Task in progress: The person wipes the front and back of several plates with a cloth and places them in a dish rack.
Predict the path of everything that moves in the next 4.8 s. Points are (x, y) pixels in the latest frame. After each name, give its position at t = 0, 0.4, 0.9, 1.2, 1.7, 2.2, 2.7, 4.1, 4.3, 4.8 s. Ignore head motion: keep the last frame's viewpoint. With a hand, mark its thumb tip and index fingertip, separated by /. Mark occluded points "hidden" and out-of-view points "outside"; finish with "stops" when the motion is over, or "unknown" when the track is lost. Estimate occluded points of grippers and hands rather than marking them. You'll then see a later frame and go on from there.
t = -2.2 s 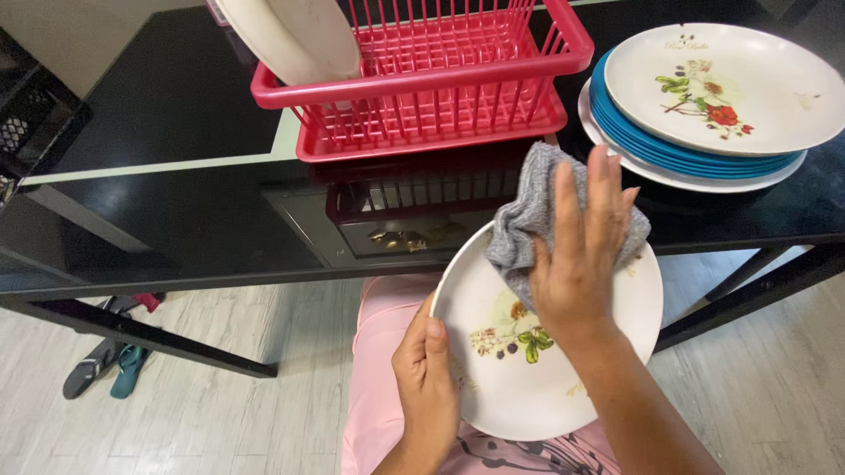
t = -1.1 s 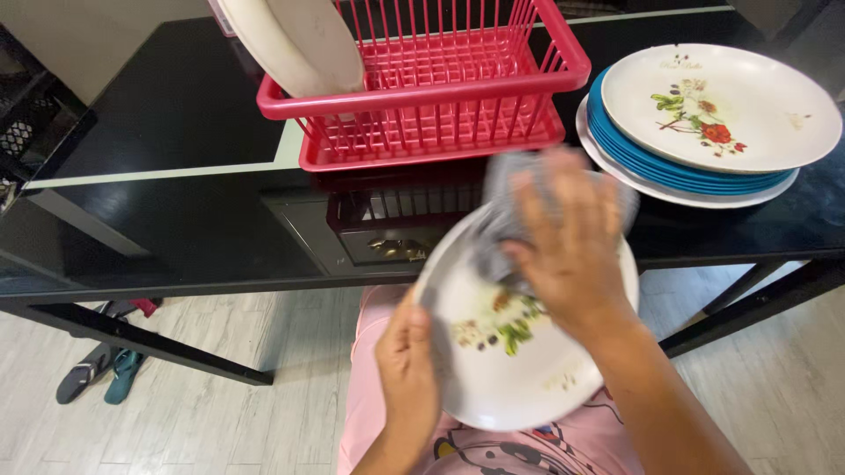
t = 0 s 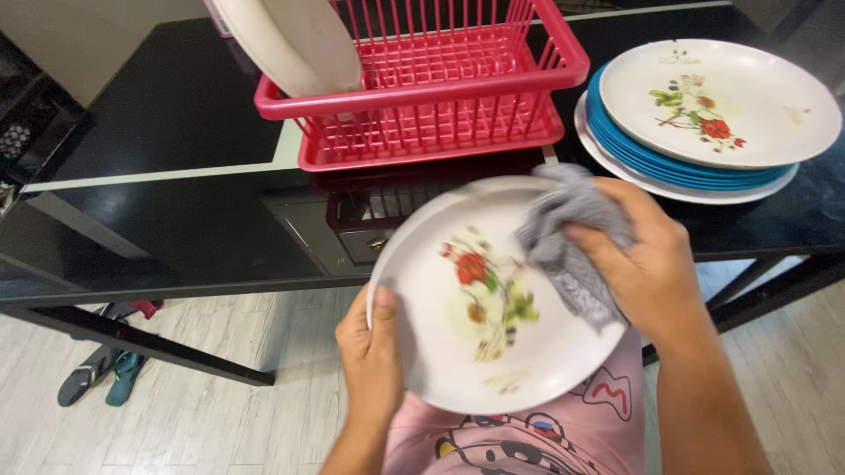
white floral plate: (500, 294) (528, 352) (510, 269) (533, 339) (526, 289) (525, 283) (501, 260) (502, 264) (490, 266) (467, 248)
gray cloth: (572, 240) (541, 276) (601, 234) (508, 270) (607, 240) (616, 242) (613, 235) (478, 300) (563, 249) (537, 285)
left hand: (388, 293)/(408, 283) (452, 287)/(459, 289) (415, 271)/(426, 269) (462, 285)/(470, 268) (433, 276)/(439, 260) (413, 277)/(433, 267) (386, 281)/(414, 278) (374, 298)/(402, 273) (370, 299)/(395, 274) (344, 296)/(367, 257)
right hand: (562, 244)/(561, 200) (557, 272)/(545, 225) (604, 215)/(627, 182) (531, 259)/(518, 225) (608, 220)/(630, 182) (615, 227)/(637, 196) (605, 223)/(627, 193) (449, 357)/(439, 288) (515, 292)/(536, 221) (515, 334)/(511, 275)

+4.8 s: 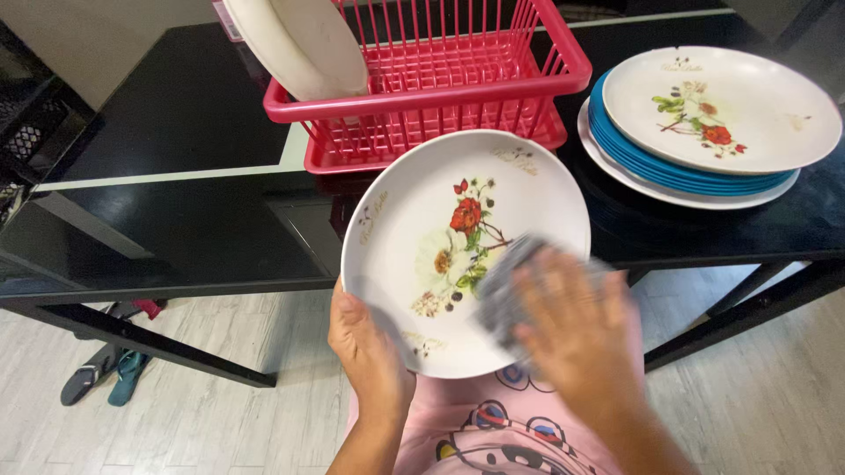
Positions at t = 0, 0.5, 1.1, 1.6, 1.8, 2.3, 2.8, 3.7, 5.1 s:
white floral plate: (465, 253) (538, 305) (502, 289) (496, 289) (505, 285) (481, 272) (487, 272) (548, 289) (513, 263)
gray cloth: (535, 290) (469, 242) (579, 227) (607, 265) (597, 232) (552, 241) (558, 253) (688, 235) (494, 247)
left hand: (343, 300)/(367, 262) (410, 307)/(433, 279) (377, 297)/(398, 265) (390, 279)/(408, 265) (391, 272)/(419, 258) (376, 299)/(406, 287) (375, 289)/(395, 266) (503, 371)/(524, 349) (444, 336)/(467, 297)
right hand: (513, 338)/(509, 280) (444, 301)/(438, 233) (580, 221)/(604, 176) (597, 253)/(621, 214) (601, 232)/(627, 175) (522, 263)/(526, 204) (575, 273)/(566, 222) (682, 219)/(696, 183) (492, 256)/(460, 221)

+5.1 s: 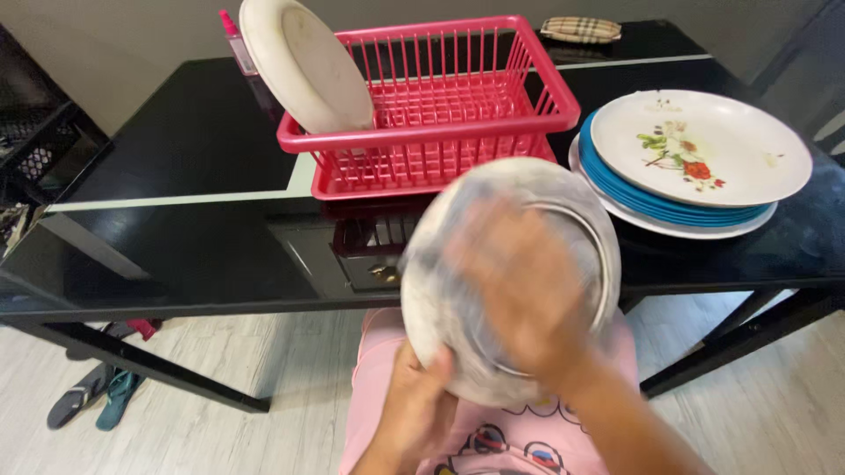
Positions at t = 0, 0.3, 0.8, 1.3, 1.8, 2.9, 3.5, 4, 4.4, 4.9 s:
white floral plate: (510, 281) (478, 257) (451, 236) (446, 237) (491, 277) (332, 49) (338, 67) (324, 58) (329, 69) (329, 69)
gray cloth: (491, 264) (545, 216) (531, 259) (567, 246) (447, 192) (513, 238) (513, 236) (517, 236) (499, 254) (486, 213)
left hand: (443, 350)/(466, 314) (407, 331)/(432, 297) (375, 317)/(394, 278) (354, 324)/(383, 282) (419, 335)/(446, 305) (302, 5)/outside (341, 62)/(290, 30) (344, 77)/(337, 29) (558, 98)/(576, 75) (610, 150)/(591, 117)
right hand: (490, 273)/(460, 239) (574, 227)/(558, 180) (534, 276)/(524, 242) (590, 245)/(598, 204) (427, 190)/(428, 159) (531, 202)/(518, 208) (531, 200)/(516, 207) (536, 201)/(519, 208) (510, 211)/(507, 213) (501, 215)/(501, 216)

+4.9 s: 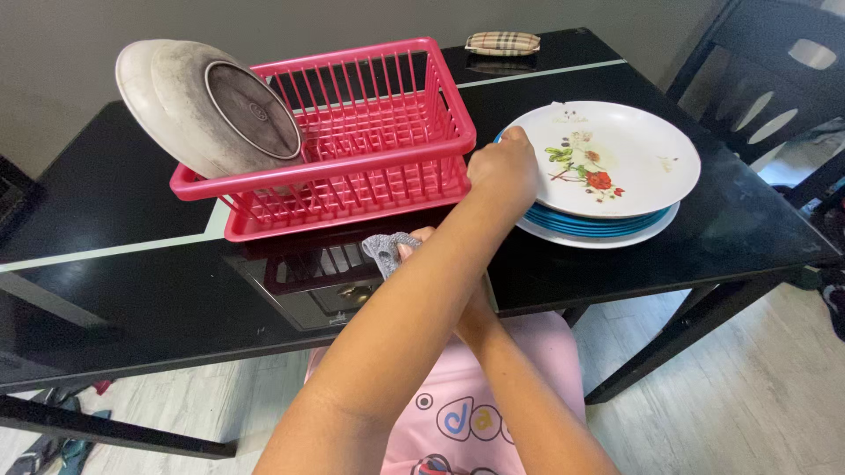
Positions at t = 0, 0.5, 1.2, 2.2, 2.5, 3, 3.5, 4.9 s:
gray cloth: (388, 251) (383, 251) (581, 232) (445, 292) (438, 291) (490, 307) (465, 263) (493, 239)
white floral plate with chipped rim: (601, 158) (600, 150) (415, 263) (444, 395) (432, 385) (393, 332) (379, 279) (383, 254)
left hand: (520, 168)/(499, 136) (513, 145)/(504, 132) (277, 288)/(302, 260) (330, 395)/(364, 352) (324, 395)/(352, 352) (285, 348)/(316, 317) (263, 290)/(298, 272) (281, 269)/(308, 249)
right hand: (401, 252)/(406, 251) (399, 255)/(406, 257) (520, 230)/(531, 216) (407, 310)/(426, 247) (403, 298)/(393, 250) (483, 290)/(501, 251) (468, 240)/(462, 225) (493, 208)/(482, 206)

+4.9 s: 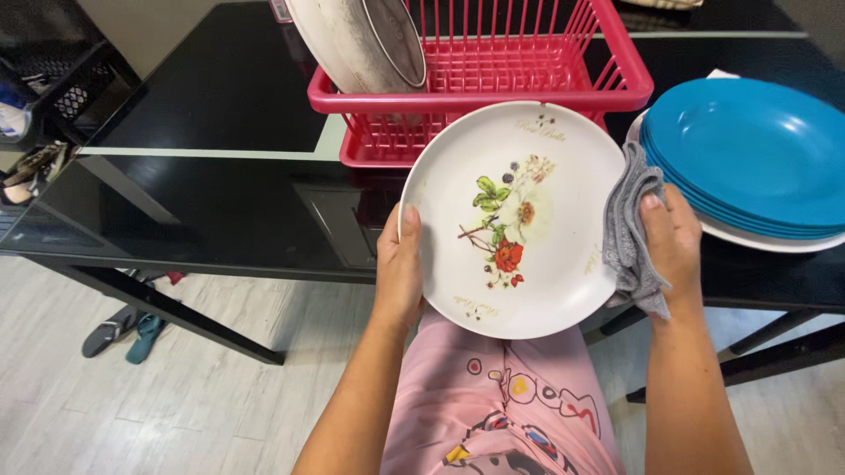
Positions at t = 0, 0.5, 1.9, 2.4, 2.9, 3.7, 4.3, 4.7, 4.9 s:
gray cloth: (634, 231) (632, 248) (518, 229) (534, 213) (496, 211) (497, 250) (643, 238) (484, 274) (581, 243)
white floral plate with chipped rim: (515, 219) (512, 234) (514, 237) (515, 244) (522, 253) (545, 264) (543, 297) (554, 369) (532, 335)
left hand: (409, 209)/(430, 196) (412, 218)/(431, 209) (391, 226)/(423, 220) (394, 224)/(430, 221) (405, 226)/(439, 223) (415, 267)/(440, 241) (428, 294)/(449, 289) (467, 302)/(482, 282) (428, 292)/(442, 266)
right hand: (649, 197)/(629, 192) (650, 217)/(625, 211) (463, 257)/(470, 198) (469, 236)/(482, 174) (450, 228)/(472, 156) (443, 292)/(461, 220) (632, 232)/(659, 180) (533, 288)/(502, 231) (577, 261)/(577, 184)

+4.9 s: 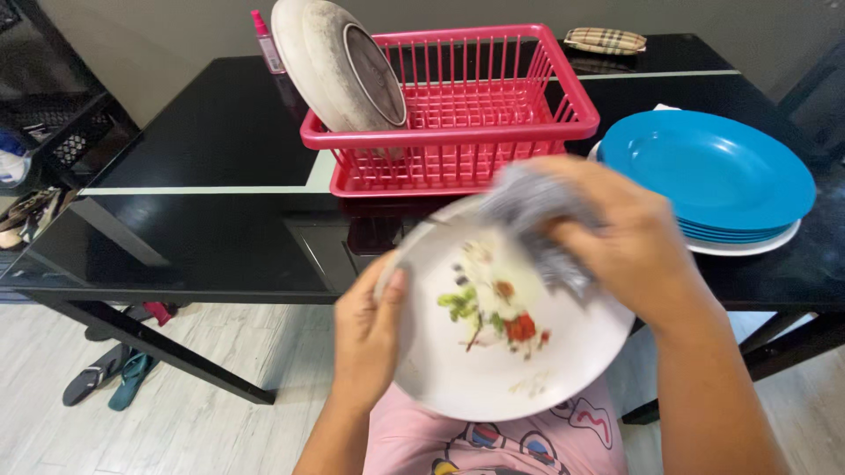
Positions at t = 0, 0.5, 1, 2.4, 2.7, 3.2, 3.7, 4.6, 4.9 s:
gray cloth: (541, 222) (567, 240) (590, 241) (505, 274) (551, 209) (649, 217) (776, 194) (434, 210) (462, 179)
white floral plate with chipped rim: (508, 309) (506, 306) (492, 252) (481, 230) (507, 265) (537, 249) (557, 263) (517, 233) (512, 241)
left hand: (413, 280)/(425, 259) (405, 258)/(425, 269) (377, 245)/(402, 249) (376, 272)/(411, 285) (400, 291)/(429, 310) (472, 337)/(401, 262) (504, 348)/(537, 335) (485, 321)/(487, 292) (485, 318)/(482, 281)
right hand: (540, 238)/(532, 172) (569, 230)/(591, 179) (577, 235)/(618, 195) (464, 308)/(496, 232) (514, 230)/(541, 163) (640, 222)/(668, 190) (787, 209)/(760, 174) (442, 264)/(437, 214) (503, 197)/(498, 152)

